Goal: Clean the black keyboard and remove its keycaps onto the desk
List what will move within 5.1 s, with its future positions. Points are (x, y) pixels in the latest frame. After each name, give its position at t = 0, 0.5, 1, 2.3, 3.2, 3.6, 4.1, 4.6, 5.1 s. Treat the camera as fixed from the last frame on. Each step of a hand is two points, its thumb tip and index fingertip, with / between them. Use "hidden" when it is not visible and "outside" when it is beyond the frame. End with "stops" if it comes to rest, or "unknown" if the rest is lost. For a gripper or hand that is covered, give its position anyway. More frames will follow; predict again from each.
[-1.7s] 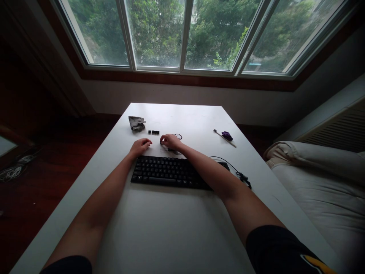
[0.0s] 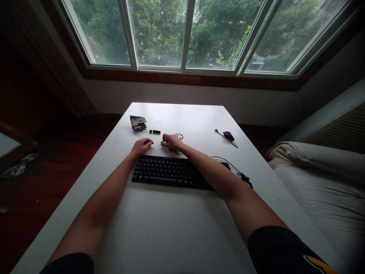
black keyboard: (182, 171) (182, 171) (182, 171) (182, 171) (182, 171) (182, 171) (182, 171) (176, 180) (177, 178)
wire keycap puller with dark handle: (171, 149) (171, 149) (171, 149) (171, 149) (171, 149) (171, 149) (172, 150) (175, 145) (193, 145)
small black keycap: (163, 143) (162, 143) (162, 135) stops
left hand: (151, 144)/(153, 144) (152, 144)/(153, 144) (151, 144)/(153, 144) (151, 142)/(152, 143) (159, 151)/(159, 150) (158, 153)/(159, 153) (158, 156)/(157, 157) (140, 156)/(138, 157) (134, 160)/(134, 160)
right hand: (163, 145)/(164, 142) (163, 143)/(162, 141) (162, 137)/(161, 135) (176, 138)/(174, 137) (211, 159)/(207, 158) (203, 160)/(200, 159) (178, 151)/(177, 146) (182, 148)/(182, 147) (200, 151)/(200, 150)

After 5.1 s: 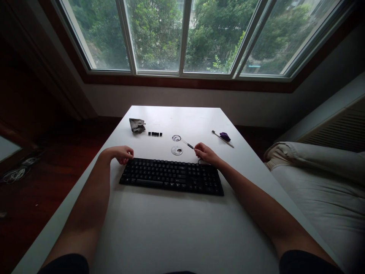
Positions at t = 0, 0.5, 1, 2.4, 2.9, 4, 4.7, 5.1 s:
black keyboard: (172, 175) (179, 172) (185, 169) stops
wire keycap puller with dark handle: (190, 145) (194, 145) (188, 145) (171, 145) (172, 146) (169, 147) stops
left hand: (133, 160)/(133, 160) (141, 158)/(139, 158) (147, 155)/(145, 155) (166, 153)/(166, 151) (166, 154)/(166, 151) (166, 155)/(166, 155) stops
right hand: (195, 151)/(196, 150) (201, 148)/(200, 147) (195, 146)/(195, 145) (172, 143)/(172, 141) (170, 146)/(171, 144) (167, 151)/(168, 149) (169, 150)/(169, 150) (168, 153)/(166, 151)

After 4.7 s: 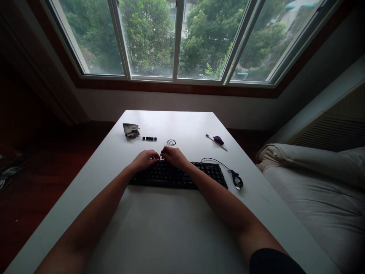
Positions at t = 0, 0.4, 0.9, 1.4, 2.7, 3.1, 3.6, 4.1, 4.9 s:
small black keycap: hidden hidden hidden hidden (161, 161) (161, 156) (160, 154) (159, 152) (157, 149)
left hand: (158, 160)/(160, 161) (158, 161)/(158, 161) (158, 161)/(159, 161) (158, 161)/(159, 161) (157, 161)/(157, 161) (158, 159)/(161, 158) (160, 155)/(162, 153) (160, 153)/(161, 151) (159, 151)/(159, 148)

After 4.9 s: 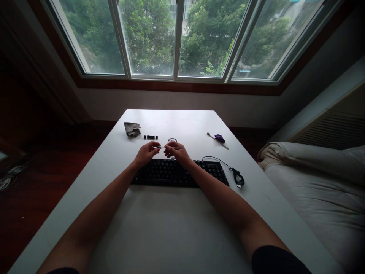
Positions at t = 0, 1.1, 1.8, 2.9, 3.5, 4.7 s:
small black keycap: (159, 148) (157, 148) (156, 144) (158, 146) (159, 149) (163, 156)

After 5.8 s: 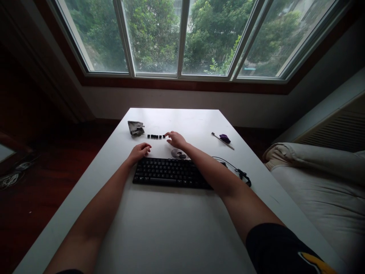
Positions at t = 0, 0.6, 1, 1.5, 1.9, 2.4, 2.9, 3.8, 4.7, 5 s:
small black keycap: (164, 136) (165, 138) (165, 140) (166, 139) (165, 139) (165, 140) (166, 141) (159, 144) (161, 144) (162, 138)
right hand: (168, 141)/(165, 136) (166, 137)/(165, 137) (165, 137)/(164, 138) (165, 140)/(164, 138) (166, 138)/(164, 136) (166, 139)/(165, 139) (168, 139)/(165, 138) (160, 145)/(159, 145) (162, 144)/(161, 142) (163, 138)/(162, 138)

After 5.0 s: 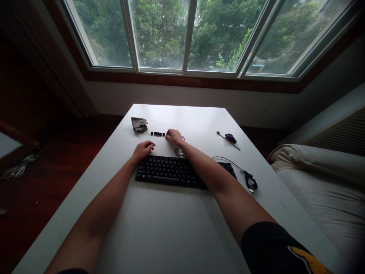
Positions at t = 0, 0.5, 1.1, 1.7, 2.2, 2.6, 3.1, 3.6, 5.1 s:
wire keycap puller with dark handle: (186, 154) (186, 154) (186, 154) (181, 146) (180, 148) (180, 149) (180, 149) (179, 150) (177, 149)
left hand: (153, 146)/(155, 146) (153, 146)/(155, 146) (154, 146)/(155, 147) (155, 145)/(156, 146) (170, 152)/(172, 152) (174, 158)/(174, 158) (175, 158)/(175, 159) (172, 158)/(173, 158) (170, 158)/(172, 158)
right hand: (167, 136)/(167, 135) (175, 133)/(172, 133) (188, 156)/(186, 154) (182, 149)/(182, 146) (180, 148)/(183, 146) (181, 147)/(183, 146) (179, 149)/(180, 146) (180, 151)/(179, 150) (176, 153)/(175, 150)

